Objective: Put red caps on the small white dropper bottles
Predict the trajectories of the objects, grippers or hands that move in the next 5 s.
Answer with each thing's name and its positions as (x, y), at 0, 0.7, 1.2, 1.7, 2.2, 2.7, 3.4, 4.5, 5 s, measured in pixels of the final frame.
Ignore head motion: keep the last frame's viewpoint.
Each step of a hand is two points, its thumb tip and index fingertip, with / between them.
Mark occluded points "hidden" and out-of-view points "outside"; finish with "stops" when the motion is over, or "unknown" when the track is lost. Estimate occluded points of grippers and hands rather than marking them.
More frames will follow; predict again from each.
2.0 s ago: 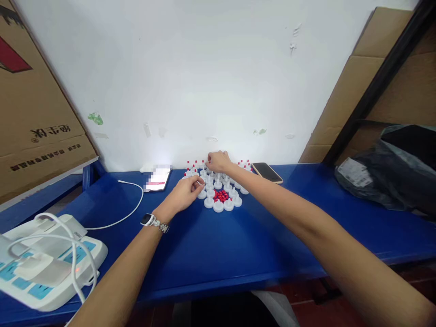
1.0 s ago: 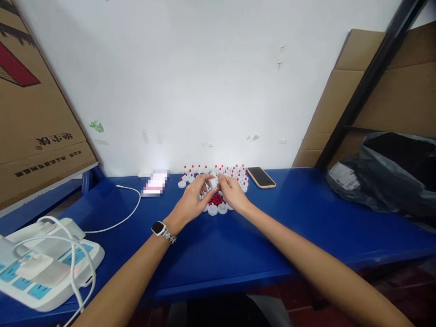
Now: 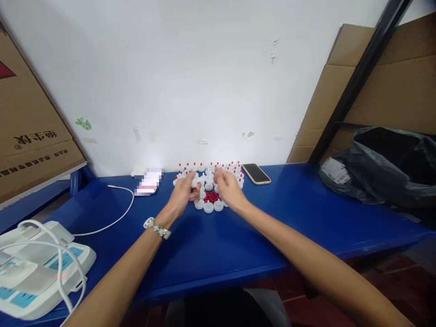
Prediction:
white dropper nozzle: (196, 182) (201, 181) (204, 174) hidden hidden hidden hidden hidden hidden
white dropper nozzle: hidden hidden hidden (202, 172) (204, 174) (208, 179) (208, 180) (203, 183) (207, 170)
left hand: (194, 170)/(195, 190) (205, 187)/(202, 177) (195, 191)/(193, 192) (197, 191)/(195, 192) (197, 183)/(193, 172) (210, 189)/(210, 175) (212, 186)/(209, 178) (206, 185)/(202, 181) (198, 188)/(194, 188)
right hand: (218, 165)/(220, 182) (204, 176)/(206, 180) (202, 167)/(202, 169) (202, 164)/(206, 163) (204, 163)/(203, 166) (214, 173)/(216, 187) (213, 173)/(216, 188) (212, 188)/(213, 188) (203, 163)/(203, 163)

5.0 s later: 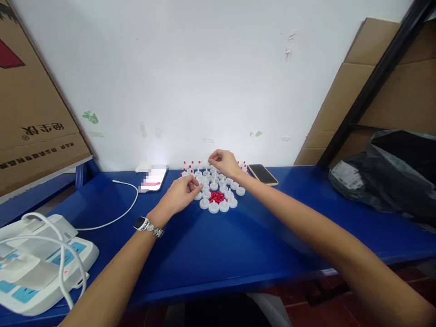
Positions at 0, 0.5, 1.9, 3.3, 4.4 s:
white dropper nozzle: hidden hidden (216, 181) (211, 172) hidden
left hand: (204, 187)/(200, 187) (203, 190)/(199, 193) (219, 189)/(218, 175) (209, 185)/(205, 175) (188, 189)/(188, 194)
right hand: (209, 161)/(209, 161) (206, 168)/(203, 169) (221, 171)/(223, 186) (214, 166)/(214, 168) (189, 169)/(191, 169)

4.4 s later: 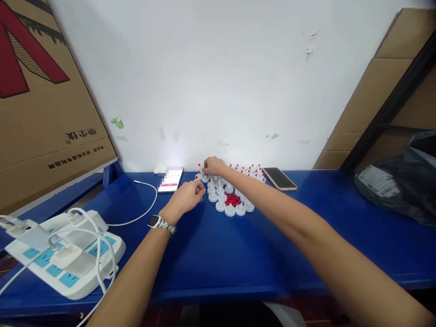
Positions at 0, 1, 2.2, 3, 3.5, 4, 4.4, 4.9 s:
white dropper nozzle: (205, 174) (230, 182) (217, 178) (220, 170) (213, 173) hidden hidden hidden
white dropper nozzle: hidden hidden hidden hidden (204, 179) (206, 170) (230, 178) (231, 183)
left hand: (205, 190)/(204, 195) (234, 188)/(230, 178) (221, 180)/(217, 179) (216, 186)/(213, 185) (204, 185)/(203, 190) (207, 179)/(205, 174) (231, 185)/(228, 173) (228, 178)/(229, 190)
right hand: (204, 171)/(205, 170) (235, 172)/(240, 188) (235, 192)/(237, 192) (217, 161)/(217, 162) (211, 166)/(211, 166) (207, 163)/(209, 168) (232, 172)/(236, 188) (234, 174)/(238, 190)

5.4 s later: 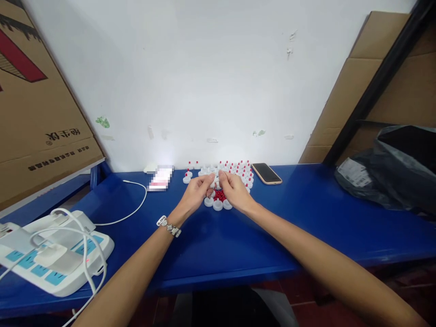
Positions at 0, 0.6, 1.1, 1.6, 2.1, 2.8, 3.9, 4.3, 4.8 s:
white dropper nozzle: (216, 180) (204, 180) (189, 182) hidden hidden hidden hidden hidden hidden
white dropper nozzle: (187, 179) hidden hidden (186, 179) (199, 174) (205, 177) (198, 179) hidden hidden
left hand: (213, 174)/(210, 191) (208, 185)/(205, 178) (190, 187)/(187, 185) (185, 191)/(188, 193) (207, 181)/(203, 167) (202, 168)/(210, 185) (184, 183)/(190, 171) (185, 190)/(193, 177) (185, 183)/(185, 178)
right hand: (219, 171)/(223, 186) (214, 181)/(214, 177) (191, 179)/(190, 181) (185, 177)/(189, 174) (204, 166)/(206, 173) (226, 164)/(229, 180) (192, 172)/(192, 174) (193, 171)/(193, 172) (187, 167)/(189, 168)

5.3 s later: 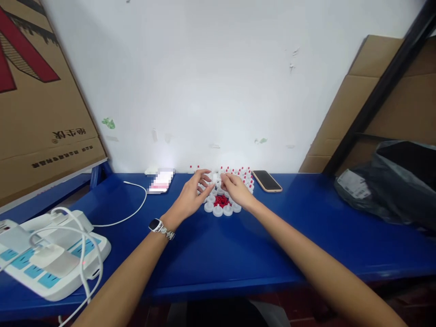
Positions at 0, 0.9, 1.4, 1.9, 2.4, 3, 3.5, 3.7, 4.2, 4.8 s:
white dropper nozzle: (215, 178) (218, 183) (218, 184) (208, 181) (204, 174) (196, 181) hidden hidden hidden hidden
white dropper nozzle: hidden (200, 170) (200, 170) (200, 170) hidden hidden (198, 171) (197, 172) (213, 177) (219, 183)
left hand: (214, 185)/(211, 173) (215, 177)/(213, 194) (223, 191)/(221, 180) (211, 184)/(209, 179) (200, 183)/(197, 173) (189, 191)/(191, 181) (190, 192)/(193, 183) (191, 190)/(194, 182) (215, 186)/(211, 177) (217, 177)/(215, 194)
right hand: (220, 173)/(223, 186) (222, 174)/(225, 189) (222, 174)/(225, 189) (225, 193)/(230, 198) (203, 166)/(203, 168) (195, 177)/(196, 178) (198, 167)/(201, 164) (199, 166)/(200, 163) (216, 172)/(222, 181) (221, 175)/(225, 193)

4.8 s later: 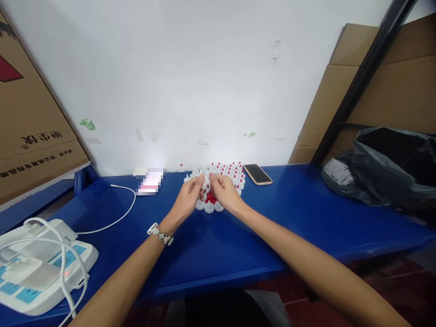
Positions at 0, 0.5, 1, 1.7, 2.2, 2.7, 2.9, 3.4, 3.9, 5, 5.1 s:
white dropper nozzle: (206, 181) (207, 183) (196, 178) (192, 172) (185, 176) hidden hidden hidden hidden hidden hidden
white dropper nozzle: (181, 169) (181, 169) (181, 169) (181, 169) (181, 169) (180, 171) (184, 174) (206, 182) (191, 177) (188, 173) (188, 173)
left hand: (205, 175)/(205, 191) (213, 186)/(211, 183) (200, 181)/(199, 175) (177, 181)/(180, 172) (178, 186)/(181, 180) (177, 187)/(180, 181) (181, 182)/(178, 175) (210, 189)/(209, 177) (189, 173)/(193, 175) (186, 190)/(183, 191) (187, 190)/(184, 192)
right hand: (209, 173)/(214, 190) (210, 173)/(216, 190) (213, 187)/(220, 191) (192, 164)/(190, 165) (185, 170)/(185, 169) (181, 167)/(183, 163) (182, 164)/(183, 164) (209, 174)/(217, 187) (222, 164)/(228, 179) (190, 167)/(187, 168) (190, 169)/(187, 170)

